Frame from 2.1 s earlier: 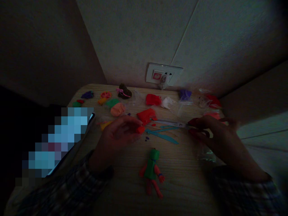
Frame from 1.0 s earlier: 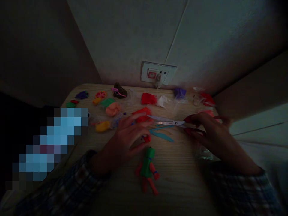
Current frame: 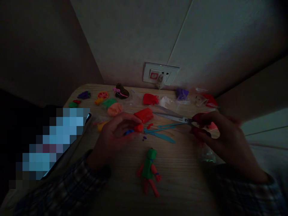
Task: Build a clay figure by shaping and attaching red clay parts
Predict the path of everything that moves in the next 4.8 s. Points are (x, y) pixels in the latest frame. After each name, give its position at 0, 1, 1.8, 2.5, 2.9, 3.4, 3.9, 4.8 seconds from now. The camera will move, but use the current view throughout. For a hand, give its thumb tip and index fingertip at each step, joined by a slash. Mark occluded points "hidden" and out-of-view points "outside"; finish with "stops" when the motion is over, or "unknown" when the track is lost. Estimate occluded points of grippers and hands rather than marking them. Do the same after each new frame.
red-handled scissors: (187, 121) (179, 119) (177, 114) stops
small red clay piece: (139, 128) (136, 125) (136, 129) (140, 136) (139, 135) (149, 149) (152, 152) (152, 156)
left hand: (143, 132)/(138, 126) (140, 127)/(134, 123) (140, 131)/(132, 124) (148, 141)/(142, 125) (147, 139)/(140, 126) (155, 155)/(151, 132) (157, 156)/(154, 132) (158, 163)/(157, 135)
right hand: (196, 129)/(195, 122) (187, 125)/(186, 122) (191, 119)/(186, 115) (165, 142)/(141, 136) (164, 141)/(141, 136) (154, 143)/(148, 144) (156, 143)/(147, 145) (151, 152)/(147, 148)

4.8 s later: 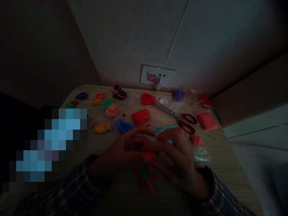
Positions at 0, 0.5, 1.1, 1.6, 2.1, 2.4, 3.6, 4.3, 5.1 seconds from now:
small red clay piece: (148, 156) (149, 153) (149, 157) (152, 154) (150, 155) (149, 156) (150, 152) (152, 151) (151, 153)
left hand: (154, 163)/(154, 136) (152, 156)/(154, 135) (151, 162)/(155, 134) (150, 157)/(154, 132) (152, 158)/(154, 134) (152, 161)/(155, 134) (154, 154)/(152, 132) (155, 154)/(152, 133) (155, 158)/(152, 134)
right hand: (147, 152)/(143, 148) (152, 149)/(145, 149) (147, 155)/(145, 151) (151, 149)/(147, 150) (151, 149)/(146, 150) (151, 150)/(147, 150) (155, 145)/(147, 144) (155, 144)/(145, 145) (153, 151)/(145, 147)

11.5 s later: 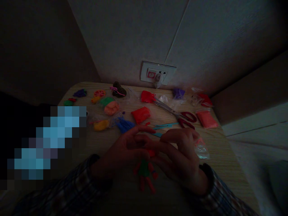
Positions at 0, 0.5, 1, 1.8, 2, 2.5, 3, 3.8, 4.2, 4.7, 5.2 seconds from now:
small red clay piece: (151, 154) (152, 153) (150, 154) (153, 153) (152, 153) (152, 155) (152, 151) (151, 149) (150, 145) (150, 147) (151, 151)
left hand: (154, 157)/(153, 132) (155, 157)/(155, 131) (156, 161)/(156, 133) (152, 153)/(154, 130) (152, 155)/(154, 133) (154, 158)/(154, 133) (152, 150)/(153, 131) (152, 149)/(153, 131) (154, 150)/(151, 133) (154, 152)/(151, 132) (153, 152)/(151, 133)
right hand: (151, 152)/(147, 146) (153, 149)/(145, 146) (156, 152)/(147, 148) (154, 148)/(146, 145) (154, 147)/(147, 144) (155, 150)/(146, 149) (154, 144)/(146, 143) (155, 142)/(146, 139) (156, 141)/(148, 140) (155, 143)/(146, 141) (155, 145)/(146, 145)

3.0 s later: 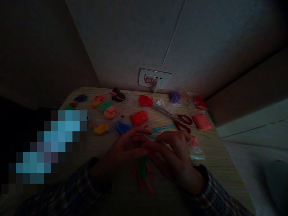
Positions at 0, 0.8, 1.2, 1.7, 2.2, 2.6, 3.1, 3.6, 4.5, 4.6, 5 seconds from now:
left hand: (149, 152)/(151, 134) (149, 151)/(150, 134) (151, 152)/(148, 135) (151, 153)/(149, 135) (150, 154)/(148, 136) (146, 145)/(151, 135) (141, 144)/(147, 134) (144, 147)/(147, 135) stops
right hand: (151, 146)/(144, 146) (152, 144)/(143, 142) (153, 143)/(146, 143) (152, 145)/(144, 144) (152, 147)/(144, 147) (152, 149)/(144, 146) (148, 150)/(141, 143) (148, 150)/(143, 147) (152, 152)/(145, 148) (152, 152)/(144, 148) (149, 149)/(142, 147)

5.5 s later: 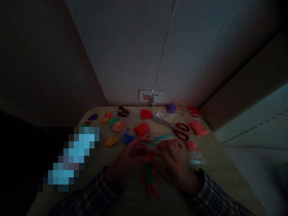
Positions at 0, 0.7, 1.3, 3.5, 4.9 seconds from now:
small red clay piece: (150, 158) (149, 157) (149, 161) (150, 162) (149, 167)
left hand: (147, 153)/(151, 143) (145, 152)/(150, 143) (146, 154)/(152, 145) (149, 156)/(154, 147) (146, 158)/(153, 150)
right hand: (153, 154)/(147, 152) (152, 157)/(146, 153) (152, 159)/(146, 157) (151, 159)/(144, 158) (151, 162)/(145, 161)

